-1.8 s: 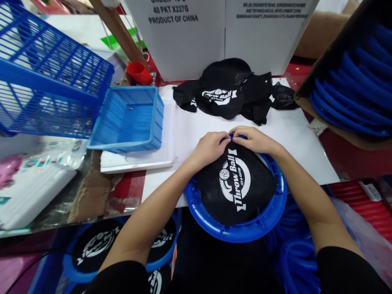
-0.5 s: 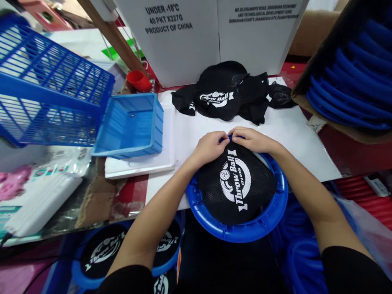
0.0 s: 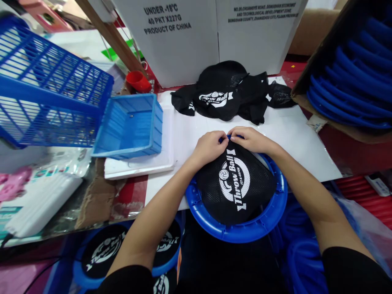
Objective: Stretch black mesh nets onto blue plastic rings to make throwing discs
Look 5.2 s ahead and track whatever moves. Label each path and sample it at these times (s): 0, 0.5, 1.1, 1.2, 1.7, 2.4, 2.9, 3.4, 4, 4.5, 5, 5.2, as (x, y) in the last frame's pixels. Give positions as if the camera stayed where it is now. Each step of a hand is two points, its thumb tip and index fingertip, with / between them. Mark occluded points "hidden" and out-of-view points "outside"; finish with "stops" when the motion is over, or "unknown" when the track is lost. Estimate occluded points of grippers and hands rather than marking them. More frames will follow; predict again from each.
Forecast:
blue plastic ring with black mesh net: (236, 186) (236, 187) (236, 187) (236, 187) (237, 187) (243, 180) (246, 180) (244, 180) (242, 180) stops
left hand: (226, 140)/(227, 143) (226, 140)/(227, 144) (227, 139)/(227, 143) (226, 139)/(228, 143) (226, 140)/(228, 143) (225, 150)/(219, 148) (221, 146)/(219, 149) (217, 144)/(217, 145) (217, 143)/(220, 141) (214, 142)/(216, 140) stops
right hand: (230, 138)/(233, 144) (231, 138)/(233, 144) (232, 139)/(232, 144) (233, 139)/(234, 144) (234, 140)/(233, 144) (245, 135)/(241, 135) (243, 136)/(242, 140) (240, 135)/(242, 138) (239, 133)/(241, 137) stops

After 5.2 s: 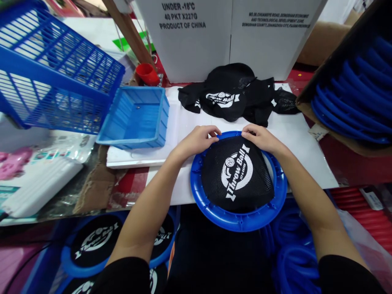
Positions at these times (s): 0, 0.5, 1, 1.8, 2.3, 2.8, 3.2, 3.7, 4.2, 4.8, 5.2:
left hand: (217, 139)/(221, 137) (217, 139)/(221, 141) (223, 137)/(223, 141) stops
right hand: (241, 133)/(242, 137) (241, 133)/(243, 138) (240, 134)/(241, 138) (241, 134)/(241, 138) (234, 136)/(235, 140) stops

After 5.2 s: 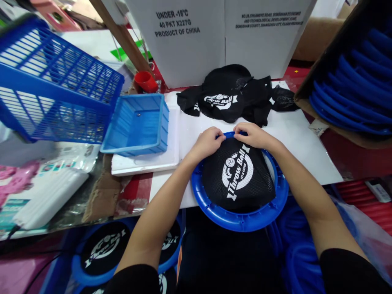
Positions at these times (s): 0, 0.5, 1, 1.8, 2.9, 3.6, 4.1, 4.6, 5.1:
left hand: (223, 136)/(223, 140) (228, 142)/(230, 142) (212, 143)/(206, 150) (225, 153)/(222, 147) (218, 140)/(216, 144) (217, 139)/(215, 142) (215, 139)/(218, 139) stops
right hand: (234, 136)/(237, 138) (244, 129)/(242, 131) (252, 144)/(257, 145) (244, 146)/(245, 148) (249, 145)/(252, 147) (252, 138)/(255, 141) stops

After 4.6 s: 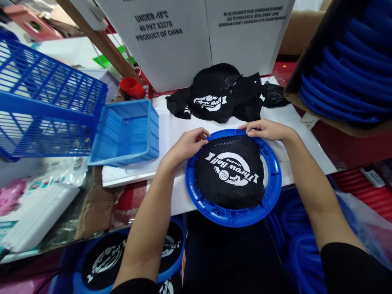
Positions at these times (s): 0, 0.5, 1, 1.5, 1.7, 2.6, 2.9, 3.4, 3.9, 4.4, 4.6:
left hand: (207, 141)/(210, 139) (205, 141)/(209, 139) (204, 139)/(208, 140) (205, 139)/(207, 139) (204, 139)/(207, 139) (218, 146)/(220, 145) (213, 142)/(215, 143) (214, 140)/(217, 140) (213, 140)/(215, 137) (213, 140)/(216, 138) (211, 141)/(217, 141)
right hand: (246, 137)/(250, 139) (245, 137)/(248, 139) (242, 138)/(247, 141) (242, 138)/(246, 141) (242, 138)/(246, 141) (231, 149)/(230, 148) (233, 140)/(235, 143) (234, 138)/(237, 140) (233, 138)/(236, 139) (229, 139)/(232, 141) (229, 138)/(230, 140)

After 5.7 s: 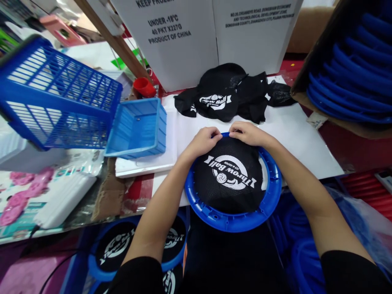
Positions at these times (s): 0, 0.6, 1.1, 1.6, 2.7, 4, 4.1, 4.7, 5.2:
blue plastic ring with black mesh net: (233, 180) (232, 180) (233, 173) (241, 167) (231, 176) (239, 176) stops
left hand: (221, 136)/(220, 139) (224, 136)/(225, 139) (220, 136)/(222, 134) (214, 143)/(204, 143) (225, 159)/(217, 145) (214, 149)/(212, 149) (213, 147)/(210, 147) (210, 145)/(210, 142) (209, 144)/(211, 142)
right hand: (229, 134)/(232, 137) (230, 135)/(232, 137) (235, 130)/(235, 131) (243, 149)/(243, 141) (242, 155)/(248, 151) (245, 137)/(245, 139) (245, 135)/(244, 138) (244, 133)/(246, 138) (246, 133)/(249, 138)

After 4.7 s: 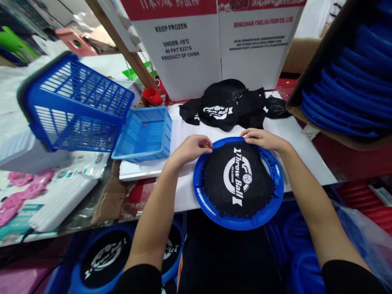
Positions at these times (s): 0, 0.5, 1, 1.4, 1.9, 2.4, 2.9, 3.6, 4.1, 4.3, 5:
left hand: (212, 151)/(212, 149) (211, 151)/(213, 149) (211, 150)/(214, 150) (210, 151)/(214, 151) (223, 153)/(223, 153) (228, 156)/(223, 155) (222, 147)/(222, 148) (221, 147)/(223, 146) (224, 145)/(225, 146) (227, 145)/(229, 147) (225, 142)/(226, 145)
right hand: (244, 141)/(246, 146) (246, 141)/(249, 147) (247, 142)/(248, 147) (245, 141)/(246, 145) (242, 149)/(234, 151) (239, 155)/(240, 156) (241, 145)/(243, 146) (242, 143)/(244, 146) (242, 140)/(239, 143) (236, 146)/(236, 147) (233, 141)/(234, 144)

